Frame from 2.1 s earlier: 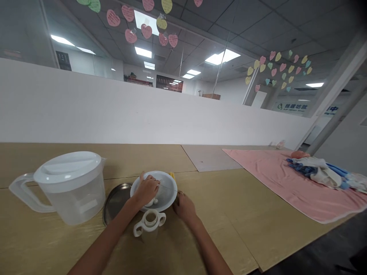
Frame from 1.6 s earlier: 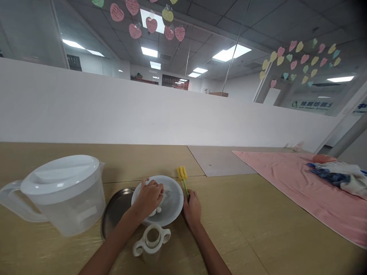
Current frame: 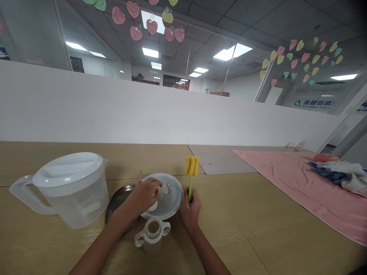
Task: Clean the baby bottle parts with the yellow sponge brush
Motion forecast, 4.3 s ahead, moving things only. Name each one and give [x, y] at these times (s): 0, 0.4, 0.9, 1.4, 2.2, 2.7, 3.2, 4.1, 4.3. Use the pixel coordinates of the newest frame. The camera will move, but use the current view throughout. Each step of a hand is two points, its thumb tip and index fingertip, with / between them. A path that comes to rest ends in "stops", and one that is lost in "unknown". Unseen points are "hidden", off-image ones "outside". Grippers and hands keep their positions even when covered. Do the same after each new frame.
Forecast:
yellow sponge brush with green handle: [191, 175] [186, 175] [174, 181] [167, 192] [172, 187] [172, 185] [172, 185] [165, 193] [163, 196]
bottle straw with disc and white weight: hidden [154, 187] [153, 189] [148, 178] [124, 201] [116, 204] stops
clear dome bottle cap: hidden hidden [155, 192] [155, 192] [155, 192] [155, 188] [155, 185] [149, 178] [154, 189]
left hand: [156, 190]/[161, 191] [152, 184]/[156, 188] [155, 178]/[155, 183] [150, 171]/[154, 174] [126, 193]/[129, 194] [153, 195]/[151, 200] [156, 187]/[157, 189] [145, 187]/[157, 162] [151, 194]/[166, 175]
right hand: [186, 191]/[184, 194] [185, 189]/[183, 193] [180, 196]/[178, 193] [174, 202]/[172, 198] [178, 198]/[177, 198] [179, 197]/[178, 199] [177, 197]/[177, 199] [173, 202]/[172, 199] [171, 204]/[171, 199]

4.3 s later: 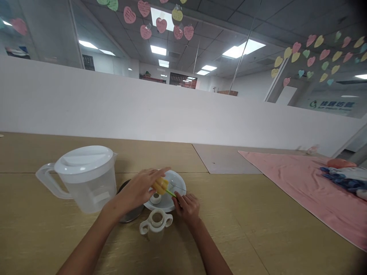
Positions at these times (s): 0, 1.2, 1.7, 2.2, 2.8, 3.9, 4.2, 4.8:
yellow sponge brush with green handle: [167, 190] [174, 183] [174, 183] [174, 182] [172, 186] [170, 188] [170, 187] [176, 183]
white screw collar ring: [155, 198] [155, 198] [155, 198] [155, 198] [155, 198] [155, 198] [155, 198] [153, 181]
clear dome bottle cap: [159, 182] hidden [133, 189] stops
clear silicone nipple: hidden hidden hidden [163, 191] [153, 171] [135, 190] hidden hidden
right hand: [174, 198]/[174, 194] [179, 193]/[180, 193] [180, 193]/[180, 193] [180, 193]/[180, 193] [178, 196]/[178, 197] [177, 197]/[177, 198] [177, 197]/[177, 198] [181, 195]/[180, 196]

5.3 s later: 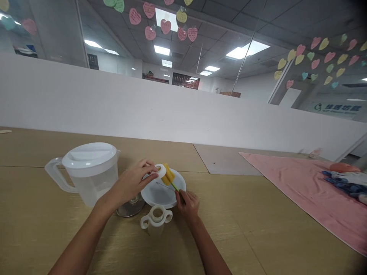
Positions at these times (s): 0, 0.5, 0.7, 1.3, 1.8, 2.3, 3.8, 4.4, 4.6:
yellow sponge brush with green handle: [171, 183] [174, 182] [174, 181] [182, 178] [190, 183] [168, 180] [170, 182] stops
clear baby bottle with white handles: [156, 220] [156, 220] [156, 220] [159, 221] [166, 184] [157, 174] [145, 170] stops
white screw collar ring: [160, 171] [133, 191] [132, 197] stops
left hand: [156, 172]/[158, 173] [130, 191]/[131, 192] [130, 197]/[131, 193] [155, 231]/[169, 215] [162, 191]/[165, 167] [147, 175]/[155, 161] [150, 174]/[161, 169] stops
right hand: [178, 192]/[178, 193] [179, 192]/[179, 193] [180, 191]/[179, 192] [186, 194]/[184, 189] [189, 193]/[189, 184] [181, 193]/[177, 183] [187, 195]/[181, 183] stops

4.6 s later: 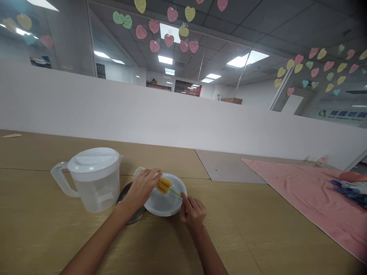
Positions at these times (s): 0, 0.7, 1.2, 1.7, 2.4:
yellow sponge brush with green handle: [170, 189] [168, 191] [168, 190] [163, 192] [166, 189]
clear baby bottle with white handles: [147, 177] [149, 179] [149, 180] [157, 188] [143, 179]
left hand: [149, 181]/[162, 176] [152, 184]/[165, 180] [155, 186]/[166, 181] [167, 192]/[174, 189] [147, 182]/[158, 178]
right hand: [186, 203]/[181, 193] [184, 203]/[179, 194] [182, 202]/[179, 195] [179, 204]/[176, 196] [181, 201]/[179, 195]

